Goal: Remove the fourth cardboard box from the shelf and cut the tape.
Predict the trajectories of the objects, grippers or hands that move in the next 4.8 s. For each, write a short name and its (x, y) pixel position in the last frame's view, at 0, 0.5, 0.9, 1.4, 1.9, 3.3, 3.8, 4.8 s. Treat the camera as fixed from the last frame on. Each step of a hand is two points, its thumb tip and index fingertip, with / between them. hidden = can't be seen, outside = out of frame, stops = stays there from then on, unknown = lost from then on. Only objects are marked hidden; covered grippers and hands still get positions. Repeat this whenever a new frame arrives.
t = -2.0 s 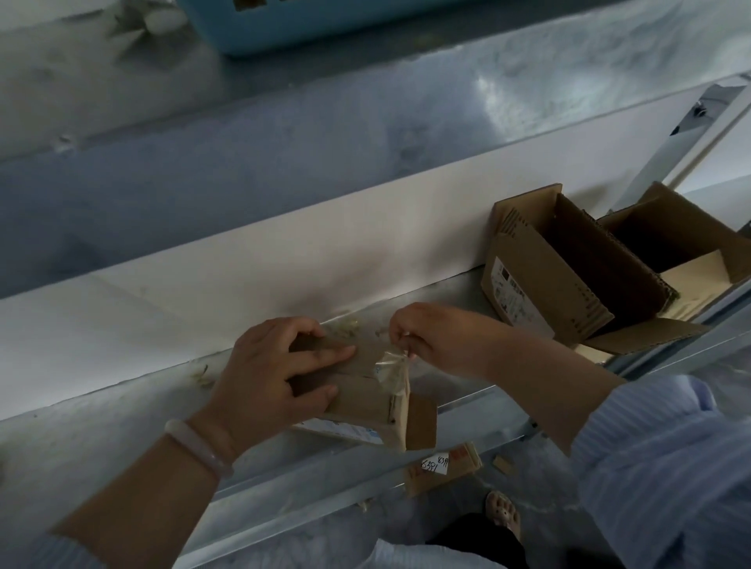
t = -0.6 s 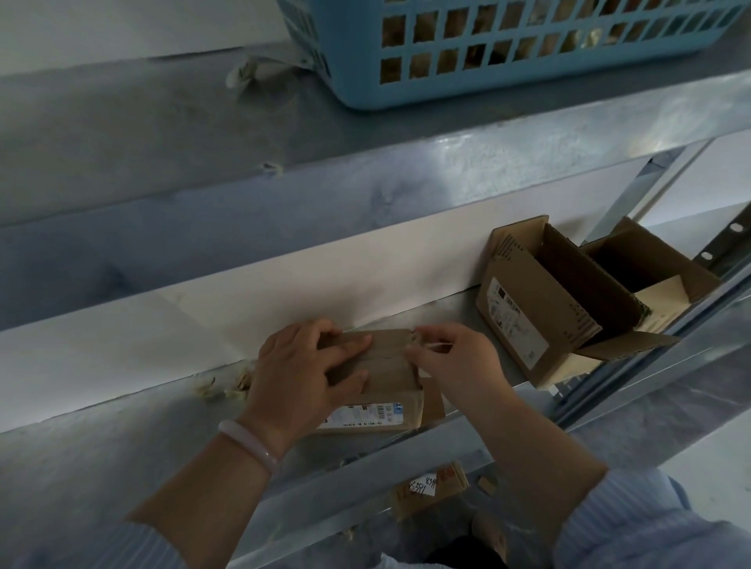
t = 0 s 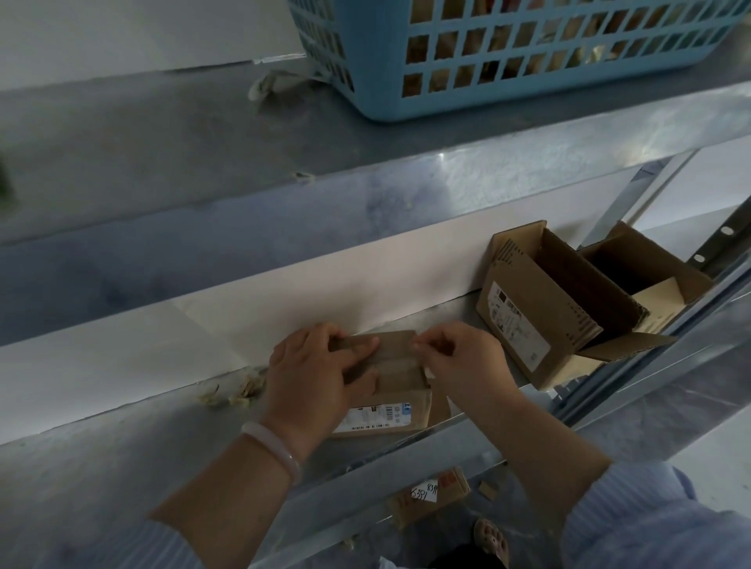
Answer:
small labeled cardboard box: (375, 382) (379, 382) (380, 384) (383, 383) (383, 382) (326, 381) (306, 389) (329, 378)
left hand: (374, 368)/(371, 341) (370, 364)/(368, 339) (370, 364)/(367, 339) (372, 365)/(368, 339) (372, 363)/(370, 338) (298, 356)/(309, 330) (249, 373)/(252, 372) (287, 323)/(285, 323)
right hand: (415, 345)/(414, 345) (444, 359)/(439, 337) (426, 373)/(413, 364) (421, 357)/(416, 354) (429, 371)/(414, 356) (358, 391)/(358, 331) (337, 393)/(328, 352) (351, 393)/(360, 320)

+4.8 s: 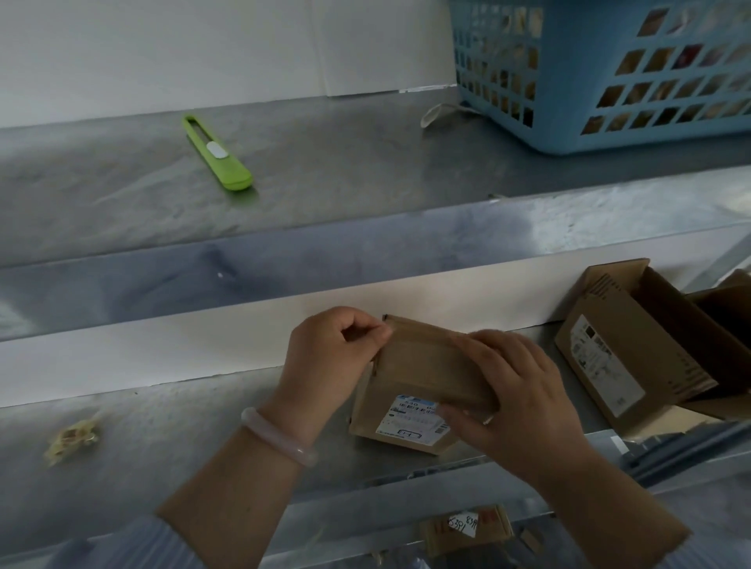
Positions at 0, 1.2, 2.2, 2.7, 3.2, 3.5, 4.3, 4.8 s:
small labeled cardboard box: (420, 382) (437, 386) (433, 383) (429, 382) (432, 381) (427, 382) (422, 379) (412, 389)
crumpled strip of clear packing tape: hidden (438, 362) (425, 352) (418, 349) (411, 346) hidden hidden (342, 360)
left hand: (388, 324)/(385, 324) (413, 357)/(431, 350) (416, 343)/(410, 348) (442, 350)/(448, 343) (412, 346)/(412, 347) (423, 362)/(420, 357) (389, 358)/(388, 358) (344, 355)/(334, 360)
right hand: (440, 400)/(454, 333) (466, 412)/(475, 357) (469, 408)/(464, 374) (467, 412)/(466, 374) (460, 395)/(459, 363) (457, 383)/(450, 359) (451, 384)/(447, 357) (435, 401)/(427, 363)

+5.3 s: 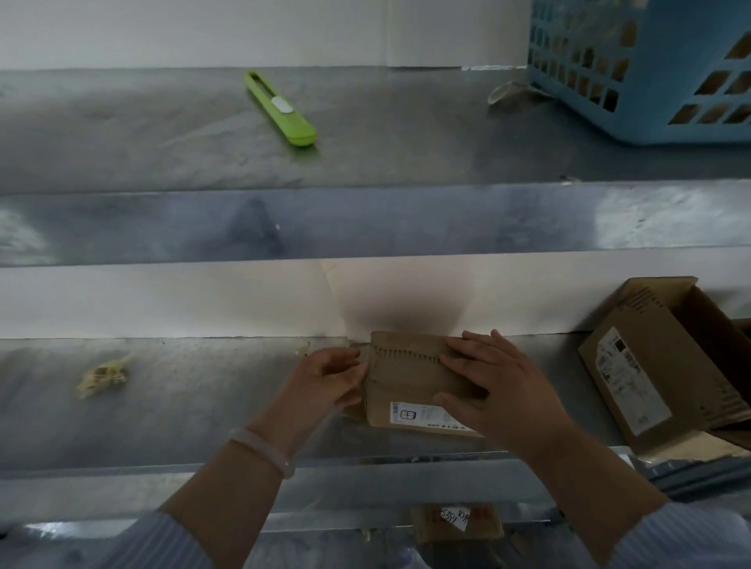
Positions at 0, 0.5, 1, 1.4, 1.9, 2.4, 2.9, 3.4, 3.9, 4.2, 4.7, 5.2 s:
small labeled cardboard box: (422, 382) (421, 384) (429, 381) (433, 382) (438, 393) (443, 372) (454, 384) (467, 412) (473, 394) (464, 376) (458, 387) (459, 417)
crumpled strip of clear packing tape: (359, 355) (358, 353) (301, 348) (333, 348) stops
left hand: (362, 366)/(366, 355) (361, 365)/(361, 353) (294, 342)/(286, 322) (318, 338)/(318, 330) (407, 391)/(392, 386) (434, 377)/(391, 320) (379, 403)/(401, 338) (407, 425)/(401, 376) (423, 435)/(396, 386) (424, 424)/(397, 381) (403, 401)/(383, 365) (424, 405)/(399, 356)
right hand: (438, 393)/(441, 357) (435, 393)/(437, 355) (463, 385)/(470, 352) (461, 388)/(479, 374) (485, 378)/(477, 395) (463, 371)/(503, 332) (540, 391)/(524, 343) (507, 419)/(522, 401) (528, 418)/(544, 376) (545, 372)/(545, 333) (538, 362)/(562, 342) (482, 436)/(494, 381)

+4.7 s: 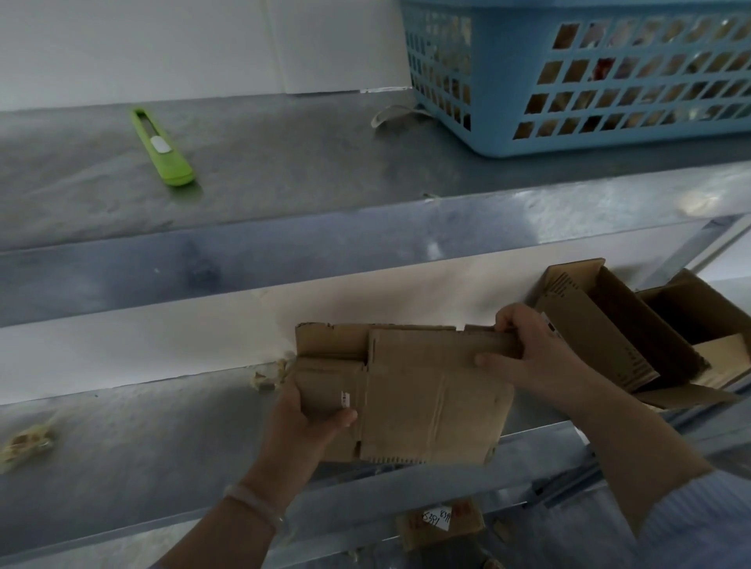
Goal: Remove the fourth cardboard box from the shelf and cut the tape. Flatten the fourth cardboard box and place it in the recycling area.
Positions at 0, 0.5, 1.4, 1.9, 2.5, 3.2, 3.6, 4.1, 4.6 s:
small labeled cardboard box: (405, 393) (414, 421) (416, 414) (423, 415) (416, 461) outside outside outside outside
left hand: (356, 415)/(332, 383) (380, 415)/(350, 370) (416, 431)/(380, 375) (398, 431)/(354, 389) (357, 499)/(316, 481) outside outside outside outside
right hand: (474, 356)/(492, 335) (437, 436)/(444, 380) (437, 413)/(456, 357) (468, 410)/(483, 362) (481, 435)/(485, 404) outside/(31, 556) outside outside outside

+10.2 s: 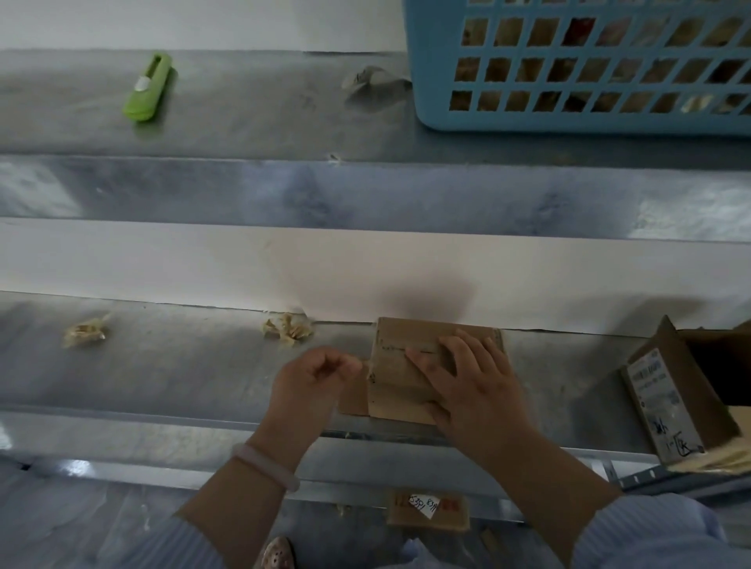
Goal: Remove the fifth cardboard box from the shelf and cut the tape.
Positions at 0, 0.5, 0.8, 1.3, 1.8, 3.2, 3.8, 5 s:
left hand: (352, 362)/(352, 364) (376, 353)/(380, 348) (383, 357)/(386, 338) (389, 367)/(389, 368) (377, 370)/(383, 381) (375, 344)/(382, 343) (398, 338)/(390, 351) (438, 363)/(426, 320)
right hand: (430, 408)/(417, 351) (431, 409)/(417, 352) (429, 409)/(418, 353) (430, 412)/(415, 354) (431, 415)/(416, 356) (431, 415)/(415, 356) (431, 414)/(417, 353) (502, 395)/(493, 383)

